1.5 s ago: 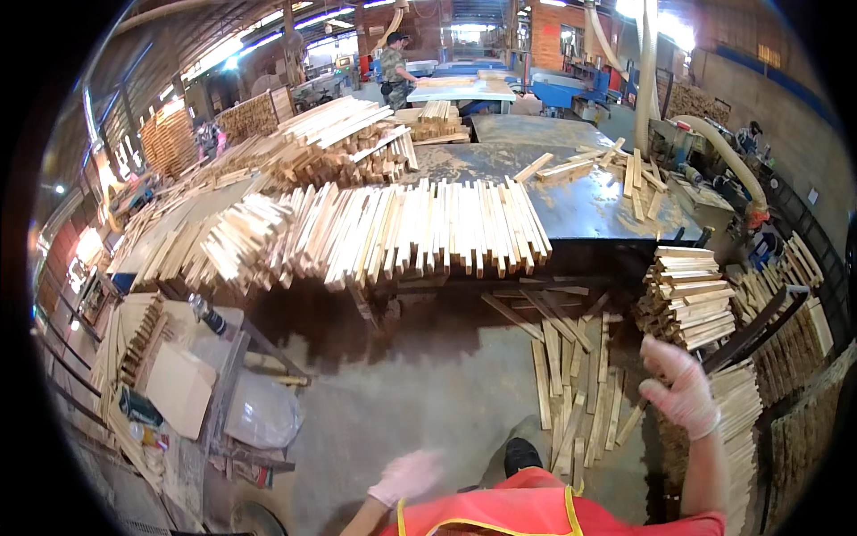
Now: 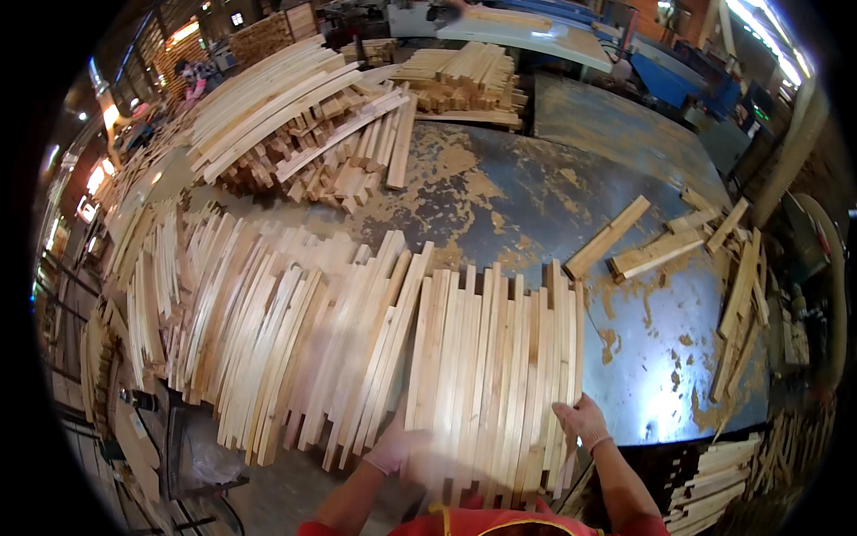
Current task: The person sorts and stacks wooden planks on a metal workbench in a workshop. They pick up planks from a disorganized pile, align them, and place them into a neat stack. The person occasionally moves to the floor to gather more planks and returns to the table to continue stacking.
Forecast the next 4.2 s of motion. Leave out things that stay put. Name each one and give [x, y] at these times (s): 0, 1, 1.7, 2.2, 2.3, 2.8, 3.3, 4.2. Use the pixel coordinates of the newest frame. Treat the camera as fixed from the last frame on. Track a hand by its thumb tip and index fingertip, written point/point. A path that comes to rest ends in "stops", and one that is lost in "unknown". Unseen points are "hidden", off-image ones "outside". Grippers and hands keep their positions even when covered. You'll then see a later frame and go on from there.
wide bundle of pale planks: [493, 382] [270, 86] [247, 88] stops
tan wooden plank: [607, 237] [607, 237] [607, 237] [537, 267] [542, 261] [539, 286] [449, 351] [427, 341]
pale wooden plank: [663, 255] [663, 255] [663, 255] [663, 255] [663, 255] [650, 319] [472, 342] hidden
light wooden plank: [655, 248] [655, 248] [655, 248] [655, 248] [654, 240] [649, 309] [605, 367] [613, 343]
left hand: [433, 433]/[414, 392] [199, 117]/[209, 114] [294, 201]/[280, 170] [538, 325]/[517, 288] [539, 323]/[523, 286] [540, 319]/[535, 318] [445, 407]/[431, 381] [557, 433]/[546, 391]
right hand: [558, 406]/[564, 399] [338, 39]/[336, 40] [523, 222]/[536, 213] [599, 260]/[619, 248] [611, 241]/[634, 229] [619, 375]/[637, 351] [458, 426]/[476, 395] [575, 396]/[598, 377]

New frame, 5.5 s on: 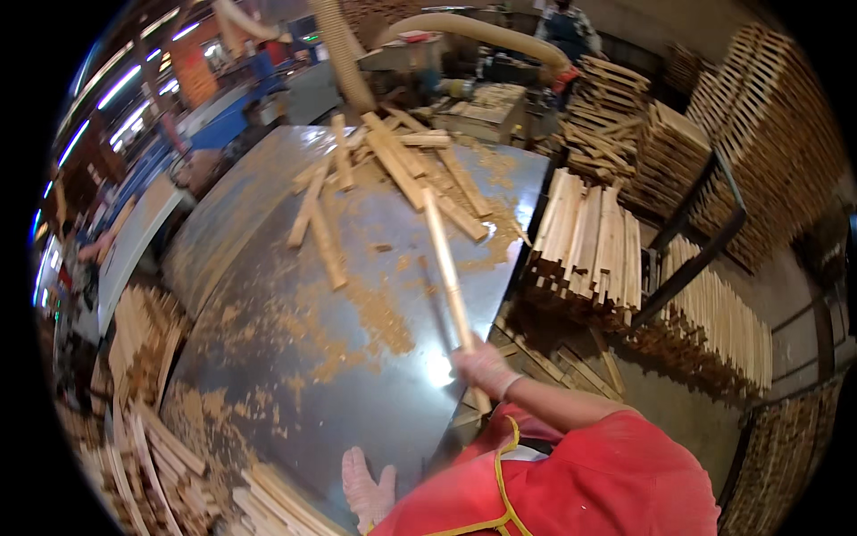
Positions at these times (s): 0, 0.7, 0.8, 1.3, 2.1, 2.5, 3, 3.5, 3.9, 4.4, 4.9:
light wooden plank: [455, 297] [556, 202] [561, 204] [557, 206] hidden hidden hidden hidden hidden hidden hidden
flat pale plank: hidden hidden hidden hidden [532, 442] [532, 442] [532, 442] [535, 436] [576, 405] stops
flat tan plank: hidden hidden hidden [609, 357] [609, 357] [609, 357] [609, 357] [609, 357] [598, 419] [598, 419] hidden
flat whitish plank: hidden hidden hidden hidden [513, 412] [513, 412] [513, 412] [513, 412] [513, 412] [529, 413] [582, 405]
flat beige plank: hidden hidden hidden [594, 373] [594, 373] [594, 373] [594, 373] [594, 373] [594, 373] [587, 371] [586, 404]
left hand: [393, 471]/[356, 450] [459, 343]/[448, 322] [467, 347]/[457, 328] [479, 466]/[477, 465] [572, 528]/[572, 529] [627, 533]/[635, 535] [550, 458]/[536, 462] [539, 437]/[529, 447] [569, 434]/[559, 443] [545, 428]/[536, 432] [537, 403]/[520, 410]
right hand: [456, 357]/[462, 335] [558, 232]/[566, 236] [564, 235]/[570, 241] [595, 429]/[600, 422] [676, 437]/[678, 429] [698, 435]/[701, 423] [638, 385]/[638, 374] [615, 375]/[618, 362] [628, 425]/[627, 415] [609, 393]/[608, 386] [603, 403]/[603, 389]

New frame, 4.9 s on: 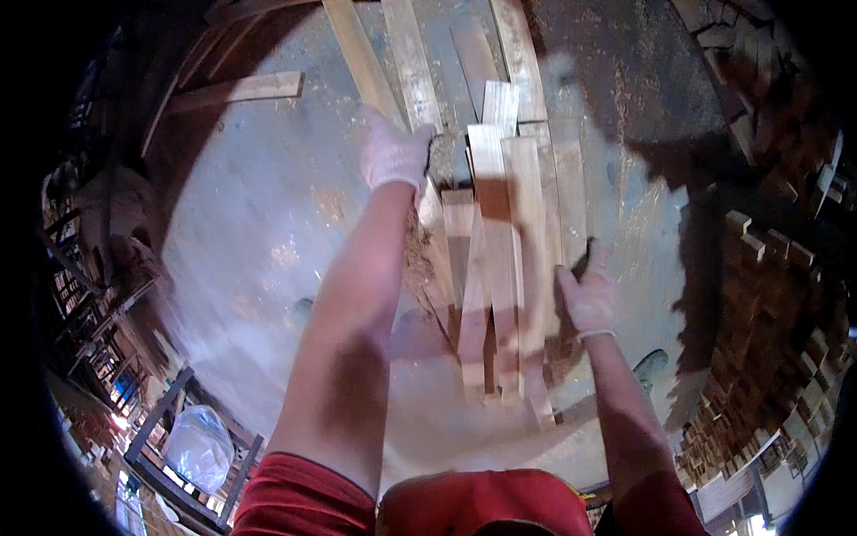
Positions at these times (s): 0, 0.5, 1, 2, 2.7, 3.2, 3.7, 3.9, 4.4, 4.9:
yellowish plank: [368, 74] [446, 273] hidden hidden hidden hidden hidden hidden hidden hidden
short reddish plank: hidden hidden [428, 346] [460, 334] [469, 318] [471, 308] [497, 312] [525, 310] [532, 281] [539, 164]
loose bundle of planks: [502, 255] [502, 255] [493, 293] [483, 257] [486, 270] [501, 285] [509, 315] [535, 311] [531, 297] [548, 208]
left hand: [426, 133]/[380, 122] [432, 325]/[417, 308] [424, 282]/[447, 282] [412, 275]/[434, 272] [421, 297]/[429, 288] [464, 324]/[461, 307] [472, 351]/[488, 349] [505, 348]/[509, 326] [495, 329]/[500, 318] [518, 209]/[512, 197]
right hand: [569, 272]/[594, 244] [548, 341]/[565, 303] [512, 341]/[508, 322] [502, 395]/[526, 379] [537, 348]/[553, 306] [525, 344]/[524, 326] [544, 367]/[540, 357] [559, 374]/[554, 355] [569, 327]/[550, 322] [581, 240]/[570, 226]

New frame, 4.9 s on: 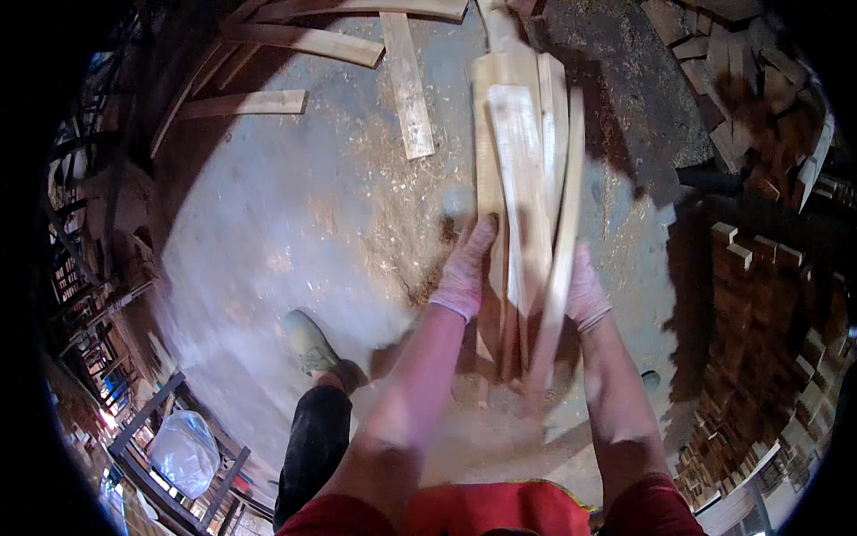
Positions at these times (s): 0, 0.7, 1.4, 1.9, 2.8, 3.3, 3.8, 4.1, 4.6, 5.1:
loose bundle of planks: [525, 221] [567, 405] hidden hidden hidden hidden hidden hidden hidden hidden
left hand: [496, 224]/[494, 215] outside/[486, 484] unknown
right hand: [563, 255]/[553, 243] [535, 511]/[550, 465] unknown

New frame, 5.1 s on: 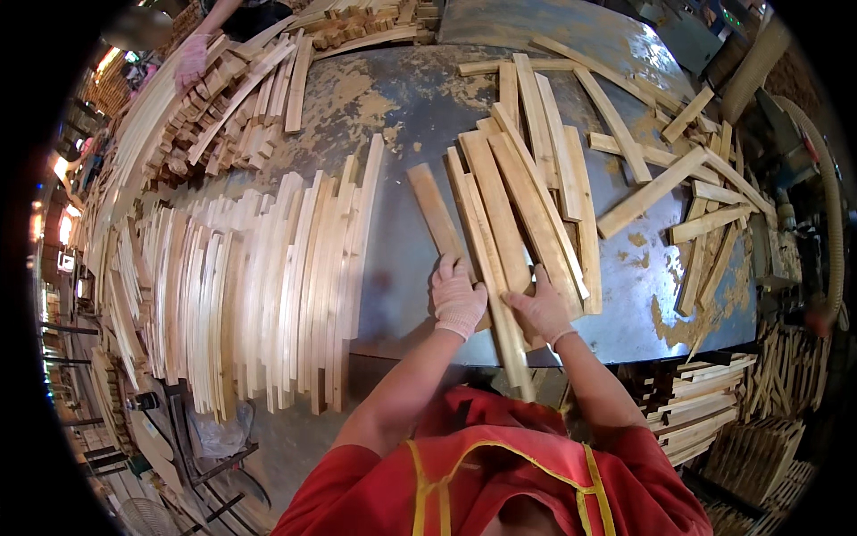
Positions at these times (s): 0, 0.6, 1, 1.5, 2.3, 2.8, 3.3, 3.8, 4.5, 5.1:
loose bundle of planks: [516, 221] [534, 213] [534, 213] [549, 195] [509, 173] [515, 160] [480, 156] [538, 172] [555, 130] [555, 130]
small bunch of tan planks: [482, 255] [462, 278] [405, 260] [400, 259] [400, 259] [400, 259] hidden hidden hidden hidden
narrow wooden plank: hidden hidden hidden [531, 213] [423, 256] [427, 228] [427, 228] [427, 228] hidden hidden
narrow tan plank: hidden hidden hidden hidden hidden hidden hidden [509, 181] [436, 258] [400, 251]
narrow golden plank: hidden hidden hidden hidden hidden hidden hidden hidden [472, 168] [563, 178]
left hand: [481, 286]/[460, 258] [453, 312]/[437, 278] [408, 347]/[382, 315] [484, 314]/[466, 278] [434, 336]/[405, 306] [479, 300]/[466, 261] [496, 158]/[453, 151] [509, 289]/[503, 253] [444, 310]/[430, 276] [443, 308]/[433, 278]
right hand: [504, 300]/[532, 273] [464, 322]/[479, 309] [403, 335]/[434, 296] [550, 245]/[567, 225] [441, 368]/[441, 357] [534, 224]/[538, 208] [570, 211]/[586, 193] [583, 245]/[597, 211] [482, 250]/[481, 224] [588, 197]/[590, 197]

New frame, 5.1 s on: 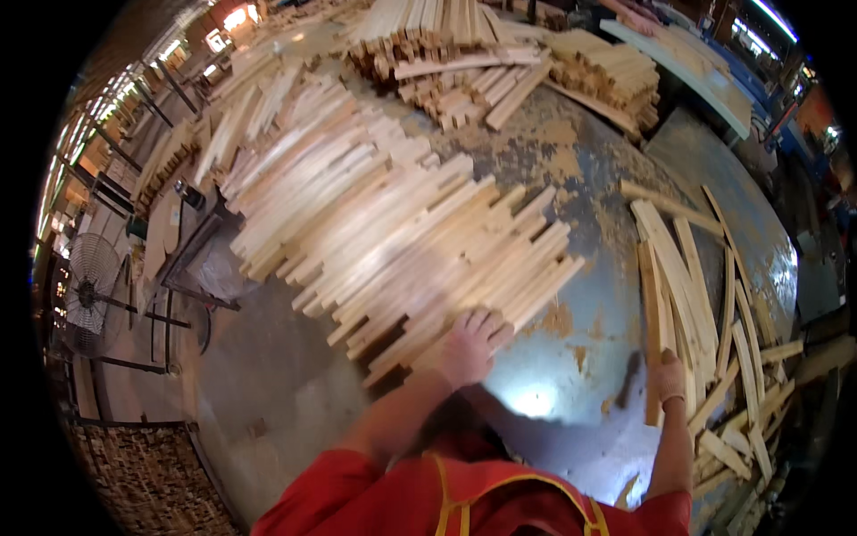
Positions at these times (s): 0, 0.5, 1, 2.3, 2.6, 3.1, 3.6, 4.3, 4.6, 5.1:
narrow golden plank: [652, 332] [497, 356] [563, 350] [537, 343] [526, 345] [526, 354] [526, 354] [545, 345] [548, 352] [554, 351]
row of aligned planks: [469, 281] [454, 303] [518, 327] [482, 308] [468, 303] [464, 297] [448, 302] [462, 298] [466, 298] [476, 297]
straight wooden slat: hidden hidden hidden [631, 287] [631, 287] [597, 275] [516, 190] [613, 207] stops
left hand: [495, 355]/[509, 328] [379, 351]/[368, 329] [439, 424]/[440, 408] [446, 315]/[469, 292] [401, 322]/[409, 288] [298, 301]/[313, 300] [294, 310]/[311, 317] [325, 318]/[327, 316] [324, 306]/[332, 308] [378, 288]/[368, 269]
right hand: [657, 361]/[658, 362] [484, 379]/[487, 364] [545, 352]/[565, 339] [524, 366]/[538, 344] [502, 365]/[514, 358] [597, 322]/[599, 312] [582, 244]/[573, 228] [516, 370]/[545, 363] [535, 379]/[528, 359] [542, 351]/[551, 365]

